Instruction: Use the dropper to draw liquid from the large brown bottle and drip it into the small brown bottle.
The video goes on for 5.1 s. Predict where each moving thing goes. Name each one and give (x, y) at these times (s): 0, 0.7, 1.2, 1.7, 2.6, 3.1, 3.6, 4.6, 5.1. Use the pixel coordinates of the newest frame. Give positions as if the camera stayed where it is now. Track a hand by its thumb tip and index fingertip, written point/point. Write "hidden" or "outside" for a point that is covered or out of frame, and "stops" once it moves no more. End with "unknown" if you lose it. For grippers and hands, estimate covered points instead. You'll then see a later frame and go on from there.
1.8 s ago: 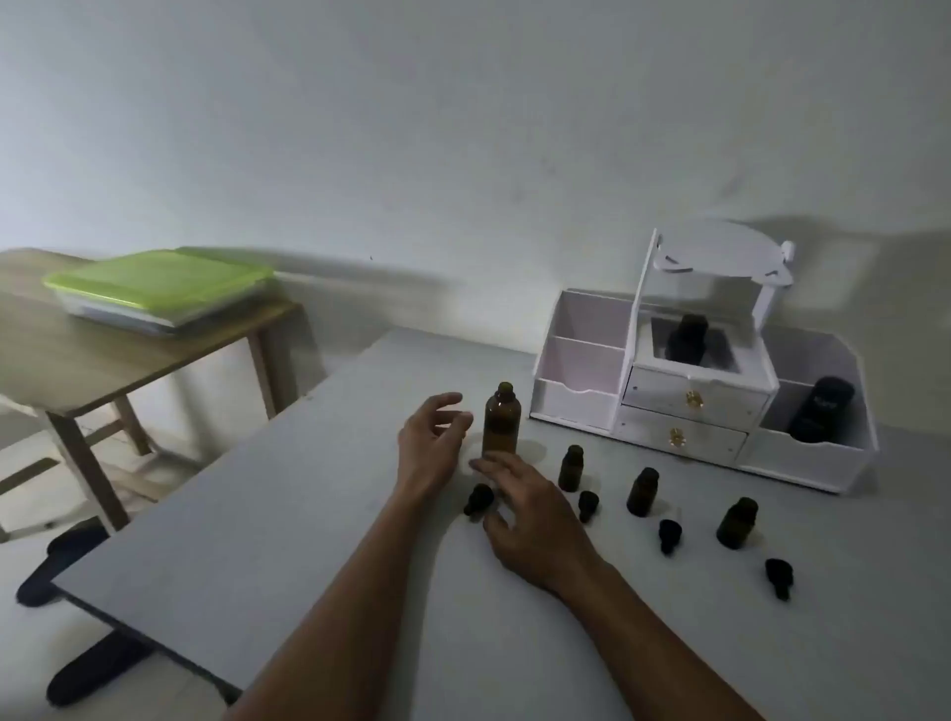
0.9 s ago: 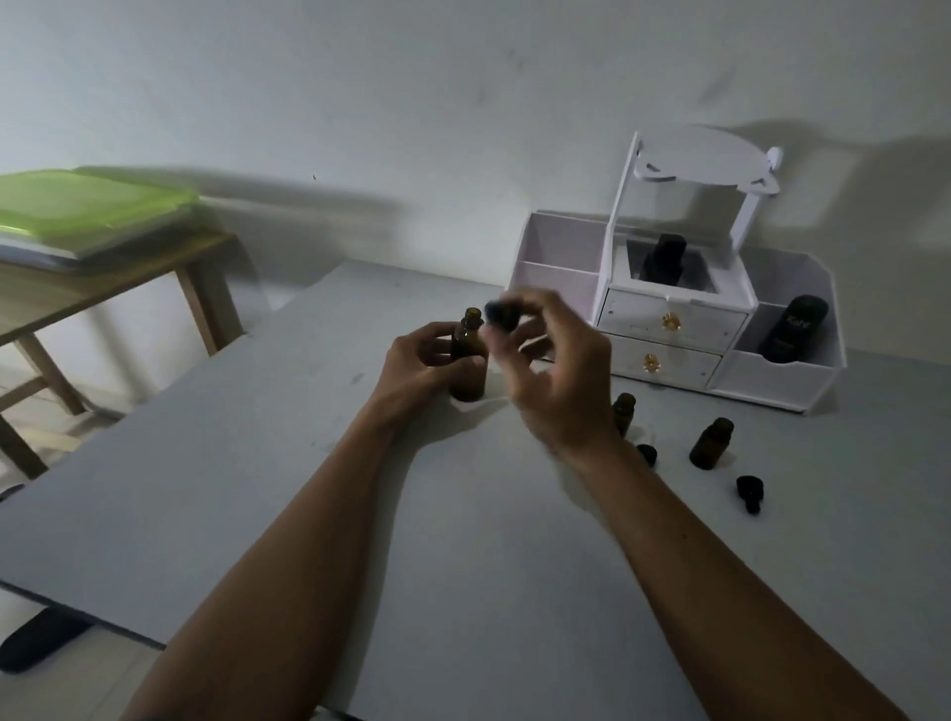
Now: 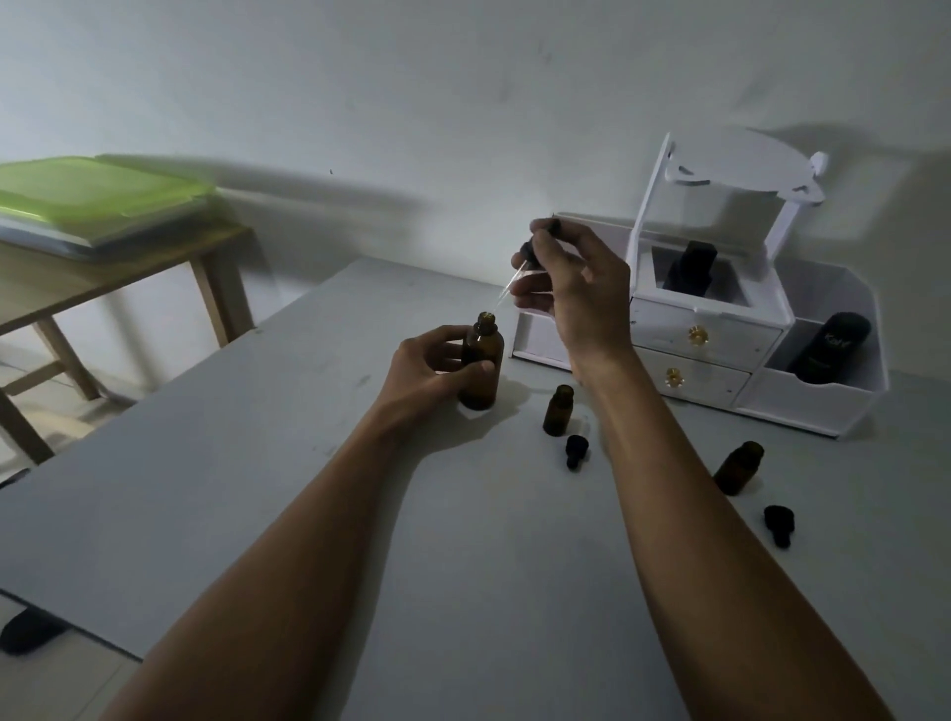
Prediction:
large glass dropper with black cap: (532, 256) (486, 322) (487, 322) (500, 269) (616, 299) (607, 314) (592, 325) (544, 246) (489, 308)
left hand: (488, 365)/(487, 330) (488, 365)/(482, 332) (490, 365)/(484, 331) (487, 368)/(485, 331) (576, 418)/(552, 372) (564, 418)/(553, 387) (562, 417)/(552, 385) (488, 377)/(478, 329) (487, 373)/(481, 337)
right hand: (539, 233)/(528, 237) (482, 296)/(484, 293) (487, 293)/(486, 297) (500, 244)/(500, 245) (619, 270)/(618, 269) (612, 292)/(608, 288) (595, 301)/(593, 300) (552, 223)/(553, 219) (484, 287)/(485, 288)

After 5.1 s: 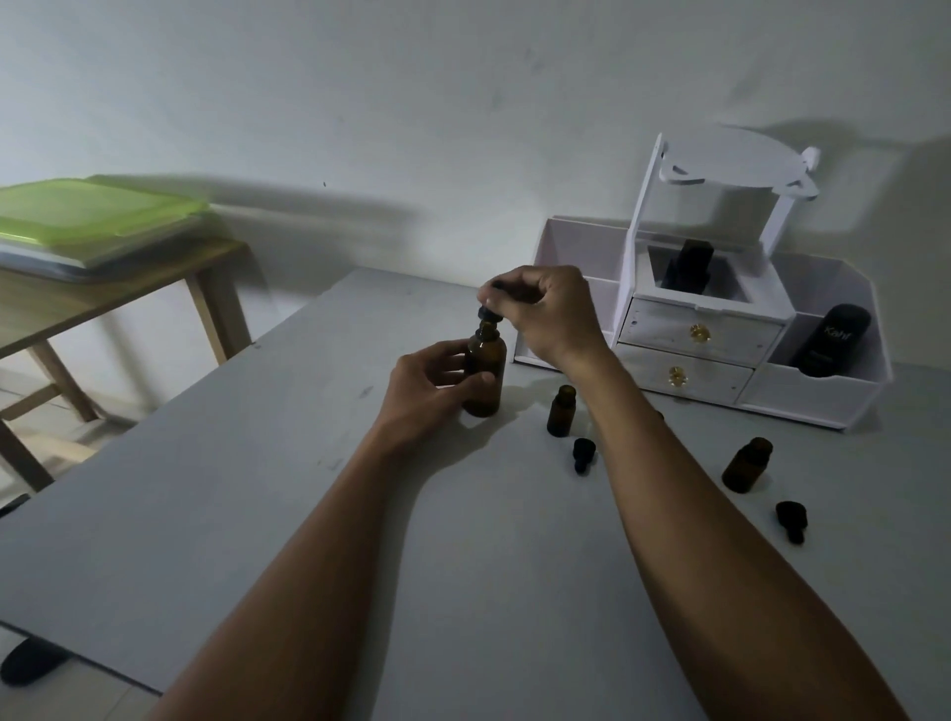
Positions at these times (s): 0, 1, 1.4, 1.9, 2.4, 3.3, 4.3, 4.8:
large glass dropper with black cap: (490, 314) (503, 270) (597, 220) (619, 295) (599, 317) (598, 241) (488, 322) (487, 323)
left hand: (491, 379)/(482, 343) (491, 380)/(474, 333) (480, 322)/(475, 318) (578, 418)/(558, 376) (567, 418)/(558, 385) (504, 343)/(500, 336) (488, 374)/(478, 338) (488, 375)/(481, 338)
right hand: (485, 293)/(485, 294) (500, 246)/(503, 247) (606, 184)/(606, 181) (618, 267)/(618, 269) (596, 293)/(596, 294) (607, 207)/(607, 207) (476, 298)/(481, 301) (476, 295)/(482, 304)

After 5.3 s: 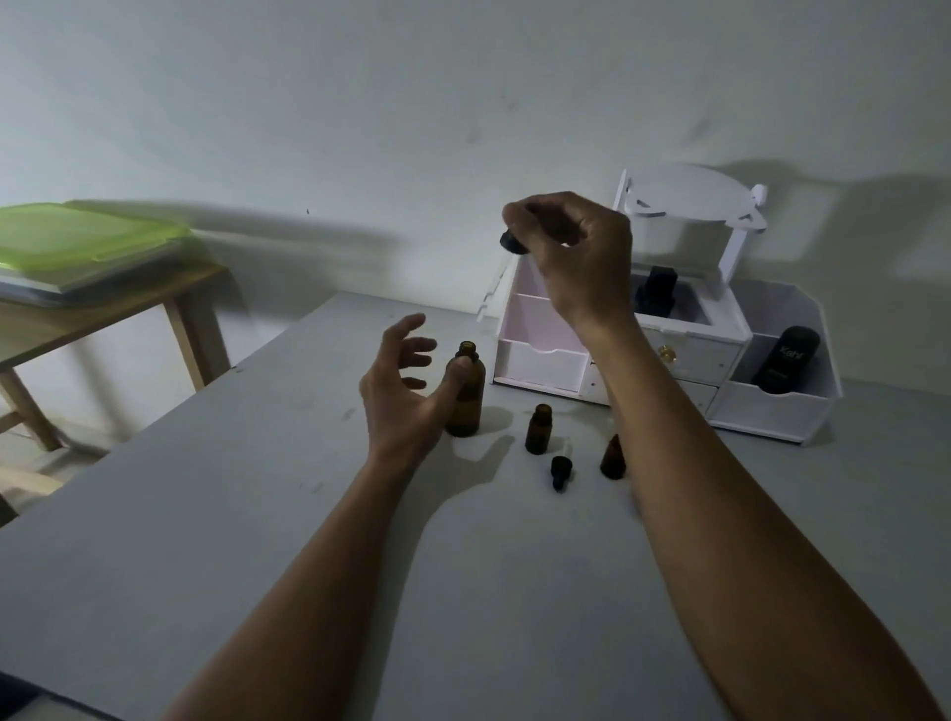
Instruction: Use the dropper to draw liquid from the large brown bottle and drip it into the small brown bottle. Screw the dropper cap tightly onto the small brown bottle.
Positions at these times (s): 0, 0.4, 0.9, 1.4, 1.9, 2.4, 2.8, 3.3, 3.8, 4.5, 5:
large glass dropper with black cap: (513, 244) (586, 277) (586, 322) (567, 345) (561, 338) (549, 261) (516, 283) (470, 328) (467, 345) stops
small black dropper cap: (560, 470) (560, 470) (560, 470) (560, 470) (560, 470) (560, 470) (560, 470) (560, 470) (560, 470) (575, 414) (555, 373)
left hand: (467, 359)/(428, 318) (540, 397)/(530, 386) (547, 432)/(536, 405) (545, 433)/(536, 405) (545, 431)/(536, 402) (456, 351)/(438, 337) (472, 397)/(463, 363) (471, 395)/(462, 362) (459, 361)/(446, 346) (537, 439)/(524, 394) (541, 436)/(531, 404)
right hand: (512, 212)/(515, 216) (591, 246)/(587, 248) (584, 297)/(584, 298) (563, 320)/(565, 324) (557, 315)/(557, 316) (557, 238)/(561, 231) (520, 261)/(520, 256) (464, 310)/(469, 299) (525, 358)/(514, 335) (575, 432)/(559, 414) (555, 366)/(557, 354)

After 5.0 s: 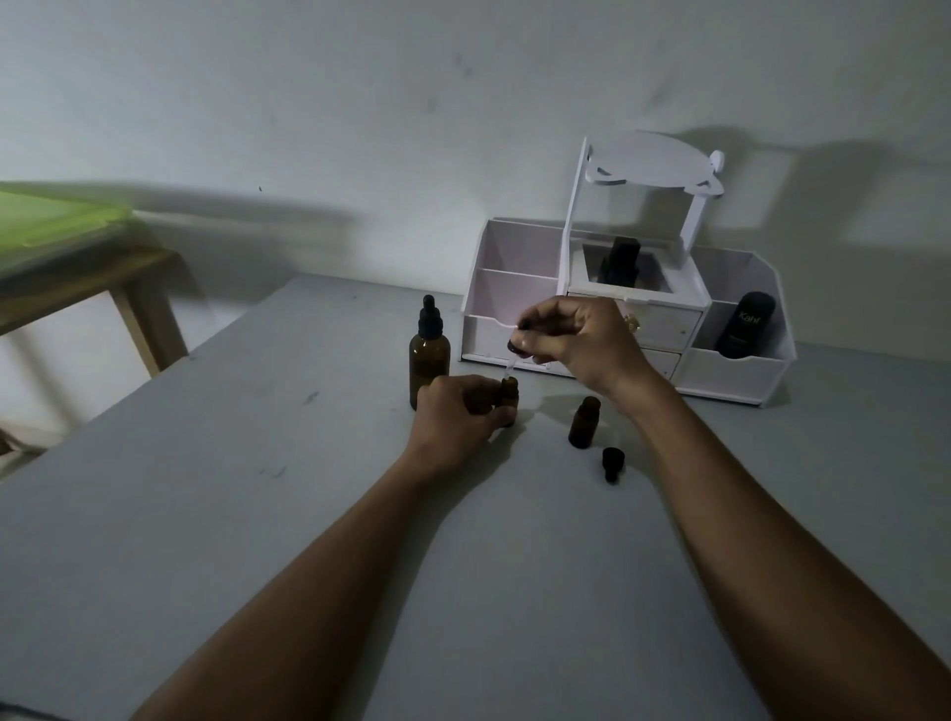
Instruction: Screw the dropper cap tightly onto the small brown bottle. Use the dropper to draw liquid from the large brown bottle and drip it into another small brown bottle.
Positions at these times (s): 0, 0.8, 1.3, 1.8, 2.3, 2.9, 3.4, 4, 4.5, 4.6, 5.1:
large glass dropper with black cap: (429, 321) (429, 321) (429, 321) (429, 321) (429, 321) (429, 321) (430, 326) (431, 277) (594, 210) (634, 239) (647, 294)
small black dropper cap: (520, 345) (510, 374) stops
left hand: (509, 409)/(499, 378) (509, 408)/(507, 385) (509, 410)/(505, 383) (507, 409)/(503, 382) (507, 408)/(502, 381) (434, 333)/(415, 326) (441, 380)/(419, 341) (441, 382)/(421, 342) (497, 343)/(478, 331) (561, 379)/(550, 361) (601, 433)/(572, 392)
right hand: (520, 338)/(522, 326) (504, 389)/(506, 354) (512, 381)/(501, 357) (502, 377)/(506, 356) (500, 377)/(510, 365) (450, 289)/(460, 272) (420, 307)/(425, 301) (424, 255)/(424, 260) (600, 179)/(595, 178) (633, 208)/(633, 204) (643, 273)/(647, 263)

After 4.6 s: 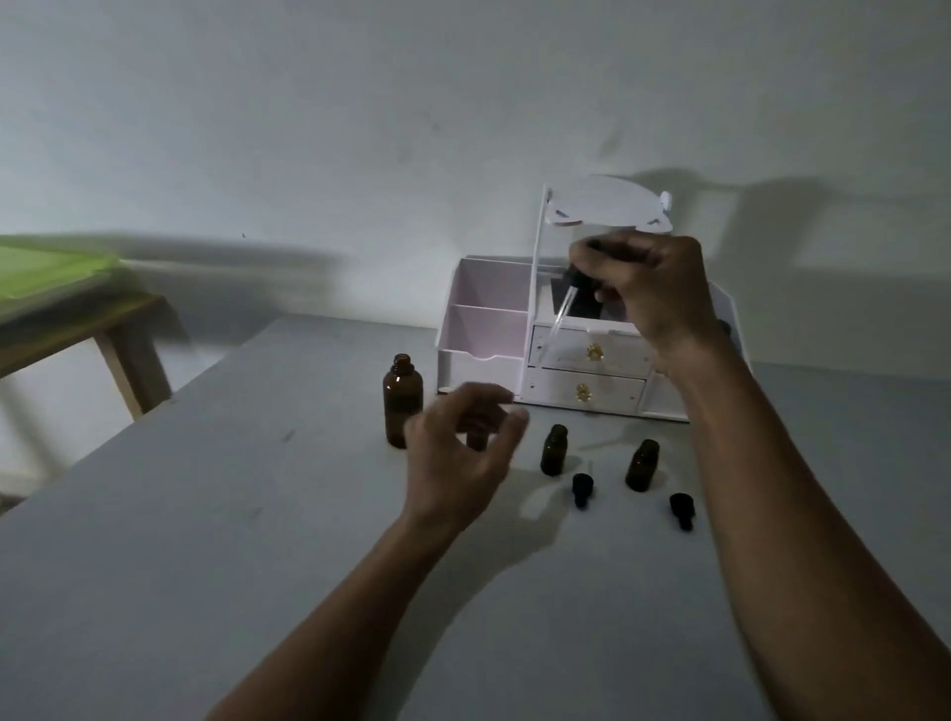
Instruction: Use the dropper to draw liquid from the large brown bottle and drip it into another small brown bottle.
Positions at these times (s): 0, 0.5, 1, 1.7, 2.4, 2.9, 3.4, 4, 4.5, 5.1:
large glass dropper with black cap: (581, 278) (600, 326) (584, 341) (583, 350) (543, 273) (457, 293) (406, 327) (403, 364) (404, 358) (443, 255)
left hand: (522, 410)/(511, 394) (568, 460)/(541, 421) (557, 455)/(546, 425) (555, 457)/(544, 425) (428, 373)/(418, 355) (410, 417)/(398, 379) (406, 414)/(394, 375) (406, 410)/(392, 374) (406, 413)/(395, 374) (407, 396)/(369, 349)
right hand: (577, 251)/(577, 247) (595, 308)/(597, 299) (581, 323)/(579, 318) (575, 331)/(579, 328) (548, 248)/(551, 245) (458, 275)/(464, 269) (401, 314)/(403, 306) (393, 341)/(397, 342) (395, 340)/(398, 336) (435, 229)/(439, 227)

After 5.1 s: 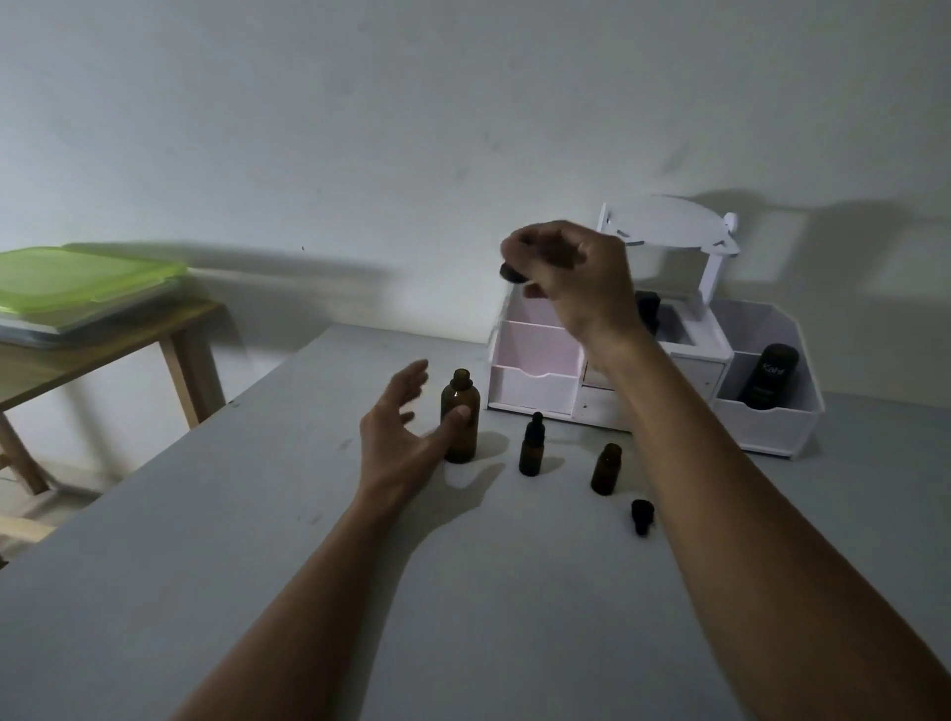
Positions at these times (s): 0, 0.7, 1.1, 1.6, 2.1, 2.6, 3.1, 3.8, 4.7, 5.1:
large glass dropper with black cap: (513, 274) (653, 350) (648, 364) (646, 370) (644, 375) (655, 310) (518, 312) (492, 314) (462, 376) (466, 340)
left hand: (465, 411)/(428, 362) (625, 483)/(589, 432) (616, 477)/(601, 440) (614, 477)/(604, 444) (614, 476)/(603, 444) (583, 443)/(568, 409) (460, 427)/(433, 382) (456, 432)/(450, 393) stops
right hand: (509, 248)/(512, 246) (649, 333)/(649, 322) (642, 349)/(643, 342) (642, 353)/(642, 346) (636, 353)/(641, 351) (656, 286)/(659, 283) (522, 295)/(524, 293) (492, 296)/(492, 295) (453, 353)/(458, 358) (457, 318)/(463, 320)

